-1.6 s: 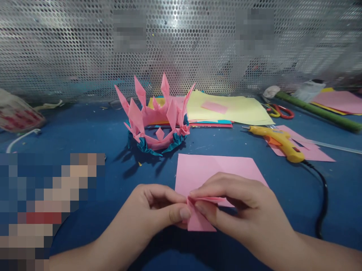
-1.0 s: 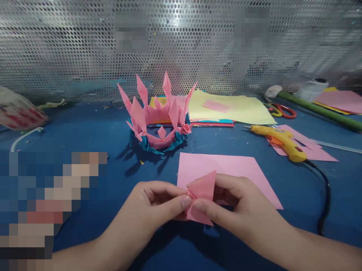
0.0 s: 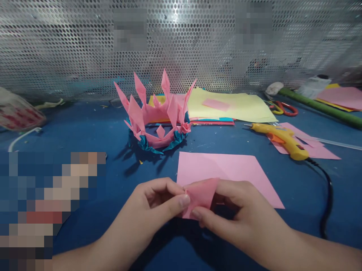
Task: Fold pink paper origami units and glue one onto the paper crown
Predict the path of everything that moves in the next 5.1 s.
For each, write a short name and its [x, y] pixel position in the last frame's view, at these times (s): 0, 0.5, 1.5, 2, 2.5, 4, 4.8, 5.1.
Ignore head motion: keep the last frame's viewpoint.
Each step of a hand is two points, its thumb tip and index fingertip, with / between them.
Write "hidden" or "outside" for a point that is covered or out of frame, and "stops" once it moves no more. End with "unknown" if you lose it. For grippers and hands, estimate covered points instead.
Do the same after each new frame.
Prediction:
small folded pink origami piece: [199, 198] [197, 198] [199, 212] [199, 222] [199, 225] [190, 232] [186, 226] [186, 227]
left hand: [195, 199]/[187, 210] [198, 196]/[188, 204] [199, 198]/[195, 199] [201, 212]/[198, 216] [198, 216]/[195, 217] [194, 208]/[188, 221] [205, 204]/[185, 216] [202, 208]/[190, 216]
right hand: [192, 209]/[184, 216] [193, 210]/[184, 213] [217, 213]/[182, 220] [212, 218]/[206, 250] [190, 204]/[205, 210] [188, 217]/[195, 238] [181, 242]/[204, 256] [179, 244]/[216, 253]

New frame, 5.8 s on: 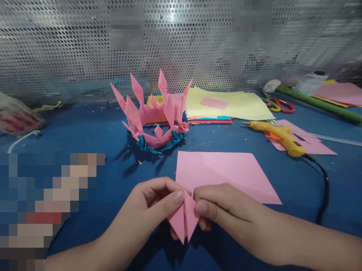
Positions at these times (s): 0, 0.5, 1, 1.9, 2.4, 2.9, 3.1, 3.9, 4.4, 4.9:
small folded pink origami piece: [185, 216] [187, 215] [186, 215] [188, 216] [195, 211] [194, 216] [194, 218] [189, 205] [186, 190] [185, 190]
left hand: [193, 191]/[190, 211] [198, 197]/[195, 206] [191, 197]/[190, 205] [200, 203]/[189, 219] [200, 211]/[204, 219] [201, 213]/[202, 233] [202, 218]/[208, 229] [192, 196]/[197, 217] [192, 198]/[193, 205] [193, 197]/[190, 204]
right hand: [186, 201]/[207, 229] [186, 207]/[207, 232] [186, 206]/[208, 231] [188, 222]/[197, 230] [194, 203]/[214, 230] [192, 204]/[204, 236] [190, 210]/[203, 240] [182, 227]/[212, 219] [188, 189]/[194, 202] [192, 192]/[196, 188]

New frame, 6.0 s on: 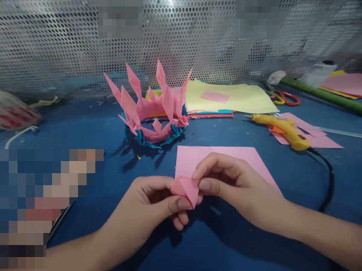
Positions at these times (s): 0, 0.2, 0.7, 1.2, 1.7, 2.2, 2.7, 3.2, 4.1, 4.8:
small folded pink origami piece: [186, 190] [186, 191] [176, 186] [180, 196] [182, 194] [181, 195] [185, 195] [186, 195] [187, 189] [185, 194]
left hand: [196, 201]/[195, 203] [196, 200]/[194, 206] [194, 191]/[190, 194] [203, 208]/[193, 202] [200, 218]/[195, 185] [194, 201]/[190, 176] [196, 206]/[191, 175] [195, 202]/[195, 179] [190, 208]/[187, 170] [189, 179]/[177, 165]
right hand: [193, 184]/[197, 184] [193, 184]/[198, 181] [190, 197]/[190, 204] [181, 216]/[191, 208] [182, 214]/[199, 209] [179, 209]/[196, 210] [178, 207]/[207, 208] [186, 206]/[211, 210] [204, 185]/[205, 202] [201, 194]/[187, 207]

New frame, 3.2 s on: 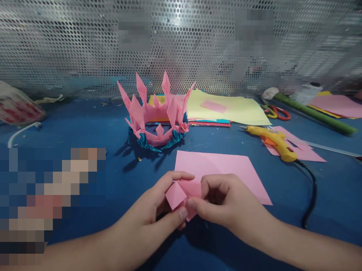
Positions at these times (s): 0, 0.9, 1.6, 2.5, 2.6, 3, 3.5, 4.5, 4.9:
left hand: [192, 202]/[192, 182] [188, 206]/[186, 173] [187, 182]/[177, 168] [185, 179]/[175, 159] [184, 179]/[172, 157] [186, 181]/[175, 156] [187, 182]/[176, 158] [183, 179]/[176, 158] [184, 179]/[174, 156]
right hand: [183, 206]/[206, 211] [201, 187]/[201, 203] [197, 196]/[185, 207] [194, 195]/[183, 194] [193, 195]/[183, 195] [192, 194]/[181, 196] [190, 197]/[185, 199] [186, 213]/[180, 188] [186, 213]/[180, 186]

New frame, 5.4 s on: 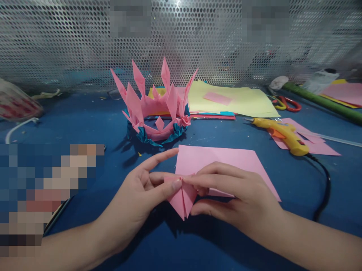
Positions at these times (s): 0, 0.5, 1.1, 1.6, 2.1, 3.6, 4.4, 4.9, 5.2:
small folded pink origami piece: [183, 195] [182, 195] [181, 195] [182, 196] [183, 194] [191, 200] [192, 209] [201, 224] [194, 203]
left hand: [186, 175]/[177, 150] [184, 175]/[176, 150] [188, 186]/[178, 156] [189, 190]/[185, 185] [194, 195]/[191, 187] [192, 191]/[188, 197] [201, 207]/[188, 210] [207, 205]/[196, 218] [195, 192]/[188, 199]
right hand: [188, 209]/[179, 184] [187, 208]/[179, 185] [187, 211]/[179, 188] [185, 204]/[187, 181] [184, 197]/[198, 202] [184, 220]/[211, 215] [187, 207]/[208, 215] [197, 195]/[218, 222] [187, 230]/[214, 211]

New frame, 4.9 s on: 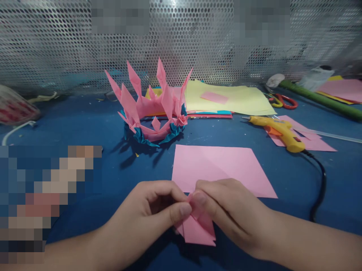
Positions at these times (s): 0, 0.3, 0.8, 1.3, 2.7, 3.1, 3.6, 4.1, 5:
small folded pink origami piece: [196, 222] [190, 202] [183, 186] [181, 188] [178, 193] [178, 192] [180, 188] [179, 188] [177, 198]
left hand: [202, 204]/[191, 216] [191, 191]/[184, 198] [188, 193]/[174, 204] [191, 190]/[185, 188] [195, 210]/[181, 203] [197, 212]/[179, 207] [193, 206]/[188, 196] [187, 189]/[187, 203] [187, 198]/[183, 208]
right hand: [192, 193]/[214, 220] [183, 229]/[210, 209] [189, 186]/[191, 191] [189, 192]/[187, 164] [180, 220]/[192, 191] [178, 204]/[192, 205] [178, 199]/[195, 197] [178, 207]/[193, 201] [185, 199]/[198, 225]

